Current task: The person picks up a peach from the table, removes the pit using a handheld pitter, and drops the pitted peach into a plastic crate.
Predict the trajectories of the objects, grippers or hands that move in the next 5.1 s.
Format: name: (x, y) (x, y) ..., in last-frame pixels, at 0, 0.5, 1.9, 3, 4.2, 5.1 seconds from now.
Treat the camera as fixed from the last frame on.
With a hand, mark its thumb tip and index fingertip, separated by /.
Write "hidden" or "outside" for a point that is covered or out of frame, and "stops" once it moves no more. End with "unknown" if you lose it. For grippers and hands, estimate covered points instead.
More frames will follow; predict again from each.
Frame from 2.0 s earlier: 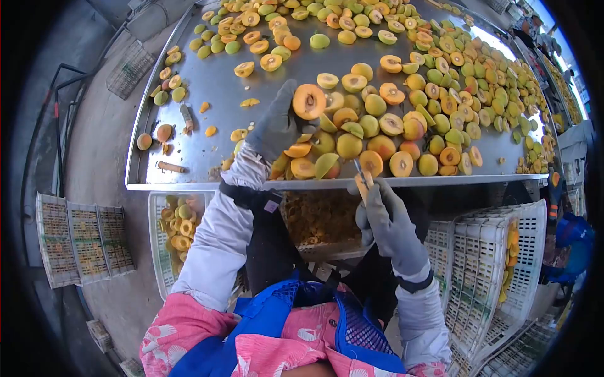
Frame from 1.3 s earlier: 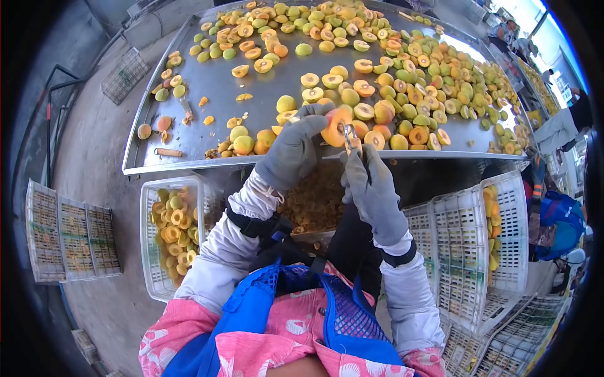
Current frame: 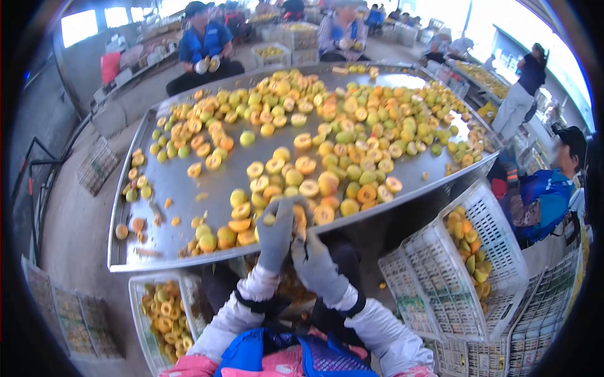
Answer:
wooden-handled peach pitter: (305, 243) (320, 235) (300, 275) (265, 289) (288, 279) (292, 270)
red-blushed peach half: (298, 221) (313, 214) (307, 261) (238, 288) hidden hidden
yellow-green peach half: (262, 231) (262, 231) (262, 231) (262, 231) (259, 226) (267, 258)
left hand: (284, 200)/(298, 205) (319, 205)/(322, 203) (304, 243)/(313, 251) (227, 274)/(232, 277) (262, 214)/(251, 203) (255, 249)/(266, 244)
right hand: (295, 240)/(294, 236) (311, 236)/(307, 247) (303, 277)/(293, 287) (263, 296)/(261, 308) (283, 289)/(289, 290) (279, 283)/(283, 286)

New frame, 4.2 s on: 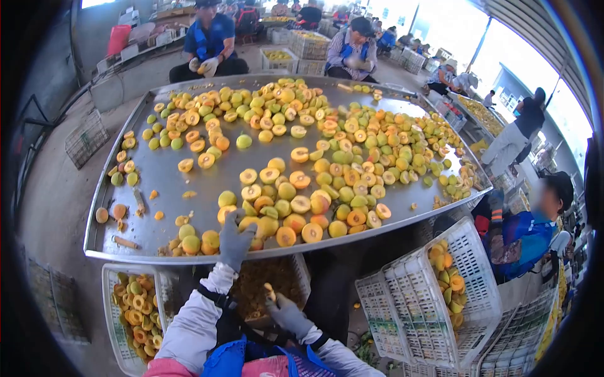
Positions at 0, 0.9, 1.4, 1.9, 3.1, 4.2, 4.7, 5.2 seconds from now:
wooden-handled peach pitter: (270, 292) (280, 287) (253, 297) (254, 293) (242, 301) (255, 312) (252, 312) (250, 308)
yellow-green peach half: (247, 236) (255, 273) (232, 281) (238, 292) (223, 290) (256, 294) stops
left hand: (252, 225)/(242, 211) (245, 262)/(256, 258) (213, 278)/(228, 260) (206, 272)/(239, 272) (217, 281)/(228, 274) (251, 277)/(264, 286) stops
right hand: (264, 301)/(270, 303) (266, 298)/(268, 301) (250, 303)/(252, 304) (247, 306)/(250, 309) (231, 309)/(238, 307) (247, 314)/(248, 327) (249, 313)/(248, 327) (245, 309)/(247, 323)

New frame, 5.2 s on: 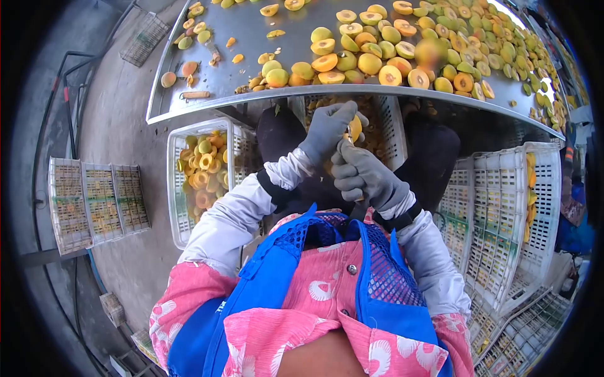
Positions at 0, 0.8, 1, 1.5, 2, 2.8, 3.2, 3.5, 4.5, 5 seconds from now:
wooden-handled peach pitter: (347, 139) (338, 134) (336, 130) (351, 101) (339, 125) (359, 60) (360, 67) (358, 71) (360, 48) (355, 58)
yellow-green peach half: (354, 127) (343, 121) (337, 112) (294, 112) (192, 189) hidden hidden hidden hidden hidden
small knife: (212, 52) (212, 52) (212, 52) (212, 52) (212, 52) (226, 38) (214, 20) stops
yellow peach half: (350, 28) (350, 28) (350, 28) (350, 28) (350, 28) (350, 28) (350, 28) (350, 28) (348, 31) (348, 43)
yellow peach half with pit: (294, 3) (294, 3) (294, 3) (294, 3) (294, 3) (294, 3) (294, 3) (299, 3) (308, 27) (308, 27)
green peach half: hidden hidden hidden hidden outside outside outside outside (327, 19) (327, 19)
left hand: (354, 105)/(361, 122) (337, 97)/(352, 108) (325, 90)/(343, 100) (279, 100)/(300, 97) (203, 168)/(201, 165) (236, 55)/(231, 43) (262, 2)/outside outside (351, 38)/(346, 25) (341, 33)/(346, 27)
right hand: (341, 140)/(339, 160) (333, 139)/(334, 156) (328, 138)/(329, 152) (342, 110)/(348, 111) (332, 136)/(337, 137) (361, 66)/(362, 53) (358, 70)/(362, 58) (361, 73)/(364, 58) (355, 58)/(355, 64) (346, 72)/(350, 75)

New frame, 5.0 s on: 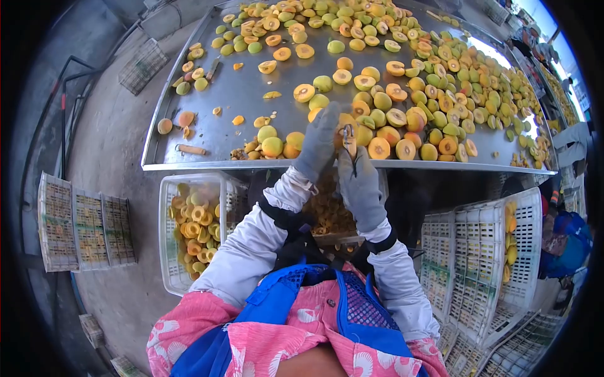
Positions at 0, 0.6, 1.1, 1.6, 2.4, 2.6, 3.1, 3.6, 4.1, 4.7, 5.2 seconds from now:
wooden-handled peach pitter: (349, 141) (348, 150) (347, 154) (352, 168) (344, 169) (339, 172) (334, 195) (332, 179) (330, 177) (331, 194) (343, 194)
yellow peach half: (344, 126) (348, 133) (351, 137) (355, 148) (350, 157) (344, 159) (198, 216) hidden hidden hidden hidden
yellow-orange peach half: (295, 141) (295, 141) (295, 141) (295, 141) (295, 141) (295, 141) (295, 141) (298, 139) (318, 166) (330, 177) (342, 179)
left hand: (339, 117)/(344, 107) (340, 110)/(352, 115) (346, 111)/(355, 121) (351, 125)/(358, 133) (337, 127)/(365, 142) (335, 128)/(362, 146) (210, 212)/(210, 212) (307, 138)/(305, 119) (303, 149)/(324, 142) (317, 154)/(337, 158) (335, 157)/(351, 158)
right hand: (341, 156)/(344, 157) (334, 160)/(344, 156) (334, 165)/(330, 178) (342, 168)/(337, 188) (343, 176)/(339, 199) (339, 180)/(335, 202) (336, 205)/(345, 205) (335, 186)/(346, 184) (324, 192)/(324, 194) (319, 204)/(321, 202) (345, 195)/(337, 219)

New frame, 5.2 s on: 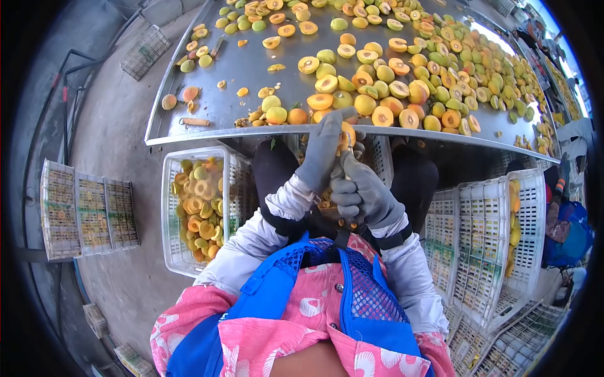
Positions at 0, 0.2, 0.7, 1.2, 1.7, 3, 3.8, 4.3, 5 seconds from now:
wooden-handled peach pitter: (347, 149) (354, 155) (349, 154) (356, 158) (347, 157) (347, 154) (346, 164) (372, 140) (336, 134)
yellow-orange peach half: (345, 137) (344, 143) (353, 145) (310, 140) hidden hidden hidden hidden hidden
orange peach half: (320, 101) (320, 101) (320, 101) (320, 101) (320, 101) (347, 131) (209, 167) hidden hidden
yellow-orange peach half: (327, 84) (327, 84) (327, 84) (327, 84) (327, 84) (327, 84) (327, 84) (329, 84) (326, 117)
left hand: (338, 115)/(355, 118) (344, 114)/(364, 123) (339, 114)/(367, 129) (295, 124)/(317, 124) (301, 93)/(293, 92) (332, 107)/(349, 111) (225, 155)/(219, 155) (329, 78)/(324, 80) (308, 99)/(336, 97)
right hand: (349, 151)/(341, 174) (348, 158)/(342, 177) (355, 162)/(347, 186) (352, 171)/(356, 176) (350, 159)/(358, 160) (337, 161)/(345, 159) (349, 168)/(341, 187) (372, 147)/(361, 161) (327, 145)/(330, 137)

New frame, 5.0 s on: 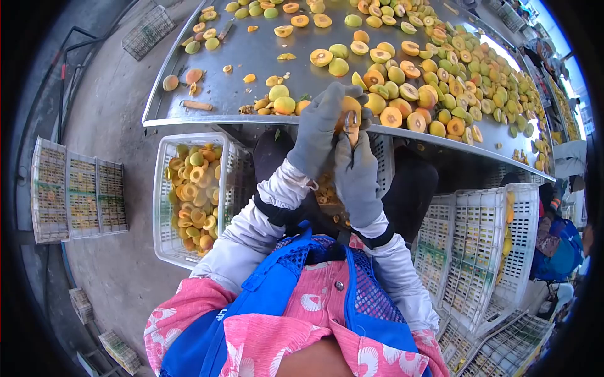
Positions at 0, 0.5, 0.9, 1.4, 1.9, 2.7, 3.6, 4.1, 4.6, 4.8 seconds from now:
wooden-handled peach pitter: (352, 130) (359, 150) (357, 154) (364, 162) (406, 156) (383, 142) (373, 156) (322, 127) (213, 96) (197, 99)
yellow-orange peach half: (347, 112) (362, 134) (367, 143) (266, 153) hidden hidden hidden hidden hidden hidden
yellow-orange peach half: (352, 96) (352, 96) (352, 96) (352, 96) (353, 93) (369, 116) (374, 141) (281, 149) (206, 192) (200, 196)
left hand: (332, 91)/(358, 93) (362, 110)/(373, 117) (360, 107)/(378, 127) (262, 135)/(264, 136) (362, 97)/(356, 81) (366, 104)/(367, 94) (377, 131)/(368, 123) (264, 132)/(287, 139) (195, 188)/(204, 183) (189, 193)/(196, 188)
right hand: (342, 140)/(345, 133) (346, 154)/(341, 159) (352, 156)/(344, 183) (373, 166)/(360, 190) (406, 157)/(393, 172) (375, 148)/(368, 163) (367, 166)/(381, 165) (316, 140)/(318, 138) (213, 100)/(217, 87) (194, 113)/(195, 99)

